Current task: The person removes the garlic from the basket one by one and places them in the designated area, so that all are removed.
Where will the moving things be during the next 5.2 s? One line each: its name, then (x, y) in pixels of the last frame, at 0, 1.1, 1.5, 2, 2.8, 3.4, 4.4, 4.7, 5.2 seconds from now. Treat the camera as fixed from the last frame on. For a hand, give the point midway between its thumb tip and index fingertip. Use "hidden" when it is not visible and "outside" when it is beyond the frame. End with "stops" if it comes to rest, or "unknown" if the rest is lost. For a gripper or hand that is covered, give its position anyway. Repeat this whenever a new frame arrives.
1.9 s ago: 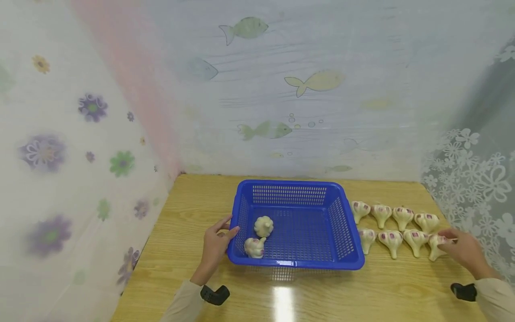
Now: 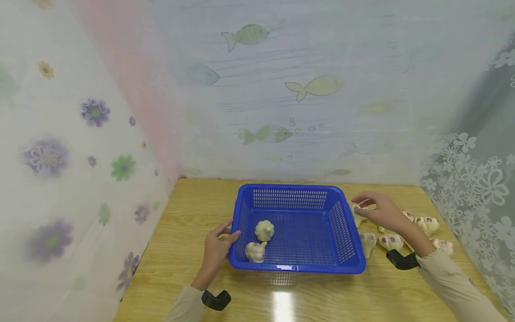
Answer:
white garlic bulb: (265, 231) (265, 231) (265, 231) (265, 231) (264, 233) (270, 224) (285, 216) (290, 215) (300, 213)
right hand: (351, 206) (309, 212) (291, 217) (272, 218) (259, 229) (264, 222) (278, 214) (281, 212) (291, 211)

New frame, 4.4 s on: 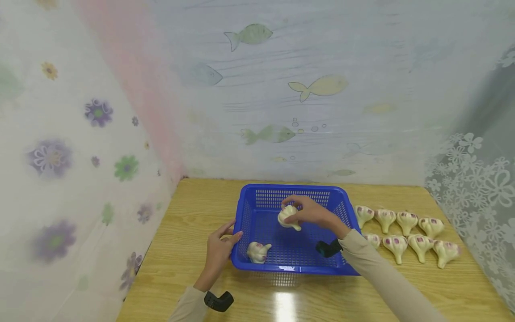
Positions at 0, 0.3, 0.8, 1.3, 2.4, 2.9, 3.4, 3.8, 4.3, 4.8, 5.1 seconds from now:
white garlic bulb: (288, 216) (293, 216) (303, 214) (317, 214) (353, 220) (363, 227) (371, 234) (376, 242) (380, 249) (383, 256) (382, 262)
right hand: (280, 214) (284, 213) (294, 212) (309, 211) (346, 215) (358, 223) (367, 230) (372, 236) (377, 244) (380, 253) (379, 258)

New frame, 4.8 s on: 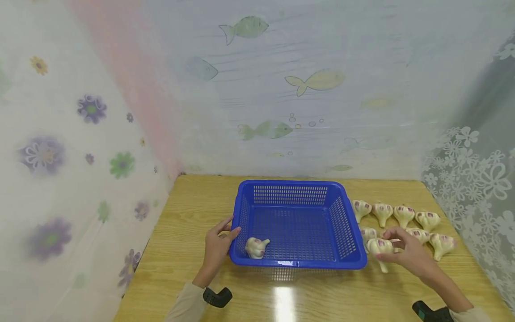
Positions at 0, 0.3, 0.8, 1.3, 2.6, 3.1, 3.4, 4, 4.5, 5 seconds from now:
white garlic bulb: (380, 250) (379, 255) (376, 261) (377, 263) stops
right hand: (377, 246) (376, 251) (371, 259) (370, 260) (372, 248) (357, 226) (340, 220) (310, 219) (292, 221) (277, 225)

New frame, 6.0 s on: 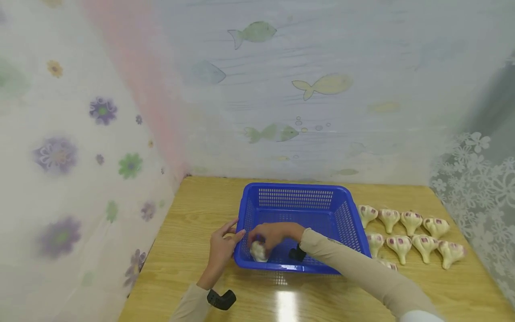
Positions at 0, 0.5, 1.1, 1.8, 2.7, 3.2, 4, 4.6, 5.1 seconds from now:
white garlic bulb: (259, 250) (260, 249) (263, 242) (270, 235) (287, 227) (302, 222) (327, 221) (355, 226) (373, 233)
right hand: (257, 252) (258, 253) (260, 247) (266, 240) (282, 231) (298, 226) (321, 223) (348, 225) (367, 229)

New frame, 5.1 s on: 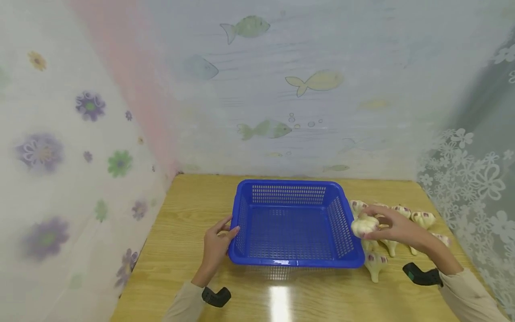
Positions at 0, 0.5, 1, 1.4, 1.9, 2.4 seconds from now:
white garlic bulb: (365, 226) (379, 235) (391, 245) (398, 253) (404, 263) (405, 266)
right hand: (359, 223) (375, 228) (386, 236) (394, 242) (402, 251) (403, 257)

